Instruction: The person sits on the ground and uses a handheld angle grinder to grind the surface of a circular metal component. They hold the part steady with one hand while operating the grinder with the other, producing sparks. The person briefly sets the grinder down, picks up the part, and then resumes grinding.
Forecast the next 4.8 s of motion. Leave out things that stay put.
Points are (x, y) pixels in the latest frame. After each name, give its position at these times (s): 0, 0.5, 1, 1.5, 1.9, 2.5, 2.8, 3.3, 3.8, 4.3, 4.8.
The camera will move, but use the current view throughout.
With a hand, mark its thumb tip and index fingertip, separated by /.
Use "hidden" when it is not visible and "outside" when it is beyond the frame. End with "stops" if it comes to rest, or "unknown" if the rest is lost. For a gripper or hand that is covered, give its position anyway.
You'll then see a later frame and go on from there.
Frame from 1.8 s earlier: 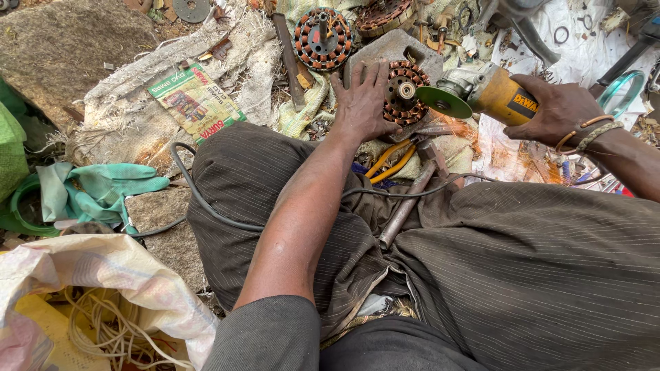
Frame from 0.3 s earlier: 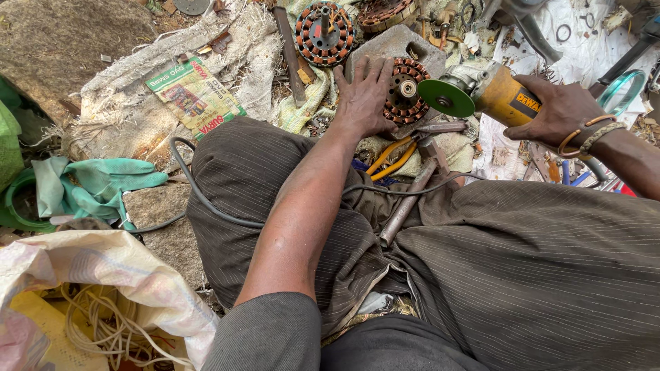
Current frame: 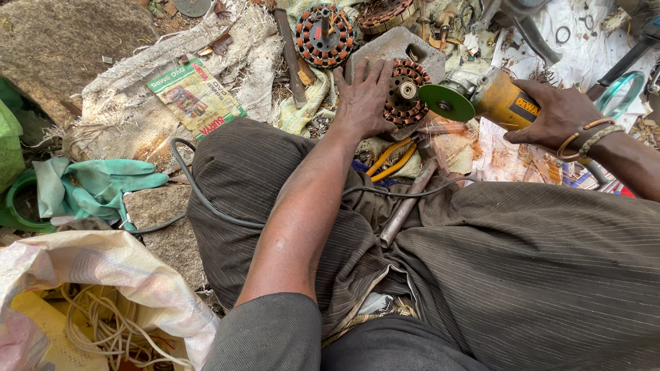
yellow angle grinder with green disc: (497, 98) (510, 92) (500, 94) (496, 96) (507, 92) (498, 93) (495, 93) (514, 91) (501, 89) (495, 92) (507, 93)
left hand: (391, 134)/(388, 59) (398, 141)/(396, 57) (395, 137)/(389, 57) (393, 136)/(387, 57) (403, 138)/(394, 58) (394, 134)/(389, 56) (394, 134)/(388, 57) (401, 136)/(394, 55) (398, 130)/(388, 57) (398, 131)/(386, 58) (405, 133)/(392, 52)
right hand: (503, 140)/(515, 79) (515, 135)/(529, 82) (508, 138)/(519, 81) (504, 140)/(516, 80) (514, 136)/(530, 82) (508, 135)/(518, 80) (507, 134)/(514, 76) (517, 134)/(535, 80) (510, 131)/(519, 76) (504, 134)/(514, 78) (514, 135)/(527, 81)

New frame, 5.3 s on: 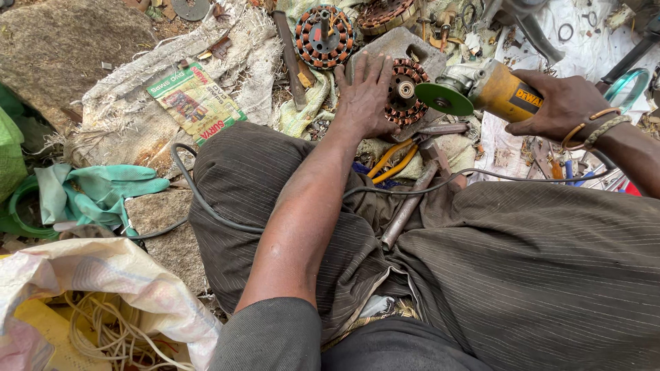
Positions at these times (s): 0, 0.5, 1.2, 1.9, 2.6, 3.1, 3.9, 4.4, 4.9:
yellow angle grinder with green disc: (496, 91) (507, 89) (498, 92) (496, 96) (505, 92) (633, 40) (598, 127) (556, 129) (552, 127)
round copper-wound motor stator with shaft: (403, 92) (403, 93) (404, 93) (404, 92) (401, 93) (401, 93) (401, 93) (361, 96) (402, 87)
left hand: (396, 135)/(388, 57) (386, 137)/(388, 57) (392, 132)/(389, 52) (394, 134)/(388, 52) outside (357, 82)/(338, 36) (328, 192)/(316, 168) (368, 143)/(374, 65) (394, 137)/(404, 56)
right hand: (507, 134)/(516, 77) (512, 132)/(526, 80) (503, 135)/(515, 78) (506, 139)/(518, 81) (512, 136)/(526, 79) (608, 58)/(627, 24) (622, 130)/(583, 112) (558, 137)/(530, 124) (554, 134)/(524, 125)

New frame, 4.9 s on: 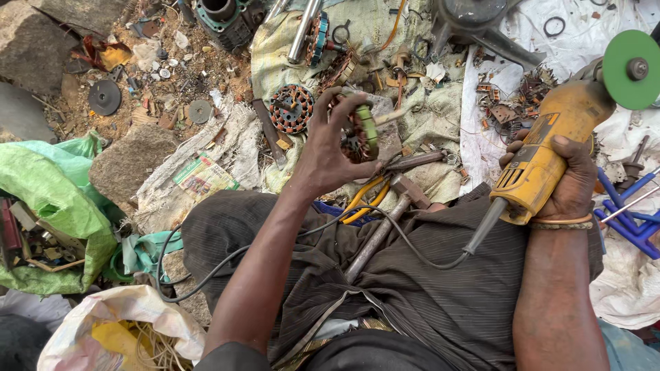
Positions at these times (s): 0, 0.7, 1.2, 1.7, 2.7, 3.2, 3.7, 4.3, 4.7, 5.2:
yellow angle grinder with green disc: (559, 132) (553, 129) (579, 98) outside (508, 114) (510, 133) (501, 114) (489, 114) (488, 115) (484, 115)
round copper-wound motor stator with shaft: (360, 132) (363, 131) (349, 140) (349, 140) (377, 133) (381, 133) (388, 130) (394, 127) stops
left hand: (373, 174)/(361, 104) (376, 167)/(348, 97) (342, 252)/(353, 230) (371, 312)/(385, 296) (393, 169)/(375, 103) (400, 166)/(371, 100) (396, 169)/(377, 97) (374, 153)/(366, 101) (389, 159)/(372, 102) (345, 131)/(328, 96)
right hand: (557, 141)/(530, 133) (556, 139)/(533, 128) (578, 113)/(562, 81) (567, 80)/outside (516, 157)/(532, 97) (512, 176)/(530, 115) (518, 160)/(527, 93) (509, 155)/(508, 93) (504, 155)/(505, 90) (501, 157)/(501, 92)

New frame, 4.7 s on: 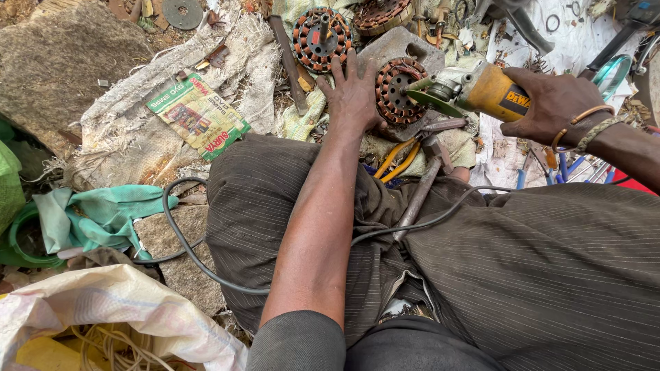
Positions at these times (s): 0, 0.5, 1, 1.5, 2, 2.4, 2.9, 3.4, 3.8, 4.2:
yellow angle grinder with green disc: (491, 93) (485, 93) (488, 88) (517, 97) (499, 92) (496, 91) (490, 94) (510, 97) (496, 92) (496, 94)
left hand: (382, 125)/(372, 62) (340, 88)/(326, 43) (338, 84)/(334, 39) (403, 132)/(390, 55) (406, 136)/(395, 55) (393, 120)/(385, 50) (399, 133)/(383, 62) (404, 138)/(395, 56) (404, 136)/(392, 51) (407, 136)/(391, 50)
right hand: (501, 131)/(508, 73) (496, 133)/(503, 74) (500, 128)/(508, 73) (525, 138)/(532, 73) (513, 133)/(515, 79) (508, 130)/(514, 75) (502, 132)/(507, 80) (518, 139)/(523, 78) (512, 131)/(515, 77) (507, 135)/(514, 75)

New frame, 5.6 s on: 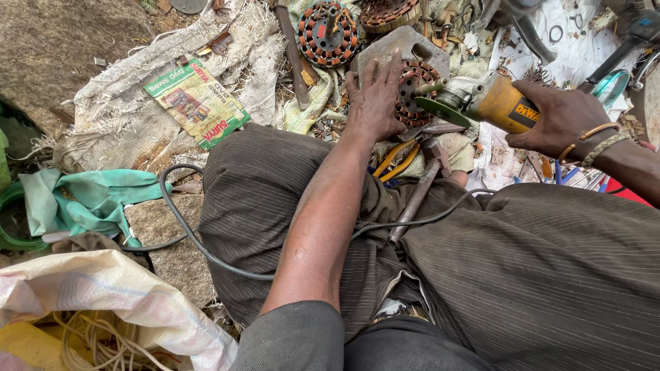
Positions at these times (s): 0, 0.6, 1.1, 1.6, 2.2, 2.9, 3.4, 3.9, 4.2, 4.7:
yellow angle grinder with green disc: (498, 101) (496, 104) (501, 104) (507, 109) (499, 108) (497, 108) (518, 114) (502, 112) (499, 113) (527, 114)
left hand: (405, 134)/(395, 49) (405, 133)/(394, 50) (401, 134)/(401, 49) (404, 138)/(406, 54) (403, 131)/(399, 48) (401, 129)/(401, 48) (415, 141)/(411, 56) (405, 132)/(401, 51) (408, 133)/(399, 51) (405, 136)/(414, 51)
right hand: (507, 143)/(516, 88) (502, 145)/(511, 95) (510, 144)/(521, 95) (515, 151)/(521, 95) (504, 148)/(513, 95) (503, 149)/(516, 97) (520, 154)/(533, 107) (506, 150)/(518, 98) (501, 152)/(513, 103) (523, 155)/(540, 100)

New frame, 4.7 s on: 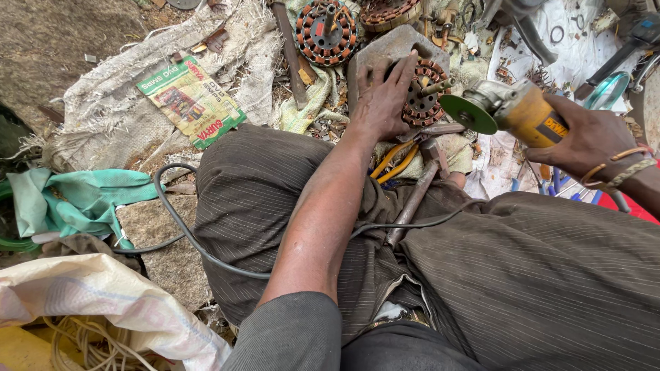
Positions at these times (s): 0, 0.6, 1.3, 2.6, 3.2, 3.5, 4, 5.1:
yellow angle grinder with green disc: (526, 115) (506, 110) (496, 115) (498, 116) (494, 117) (508, 118) (511, 124) (494, 118)
left hand: (403, 135)/(413, 50) (403, 138)/(401, 53) (400, 137)/(387, 53) (391, 119)/(402, 45) (399, 127)/(392, 48) (397, 123)/(417, 44) (403, 137)/(403, 52) (401, 131)/(399, 60)
right hand: (521, 157)/(539, 101) (508, 149)/(520, 98) (492, 156)/(516, 108) (499, 156)/(515, 102) (492, 157)/(514, 108) (510, 160)/(532, 106) (511, 164)/(527, 112) (492, 156)/(510, 106)

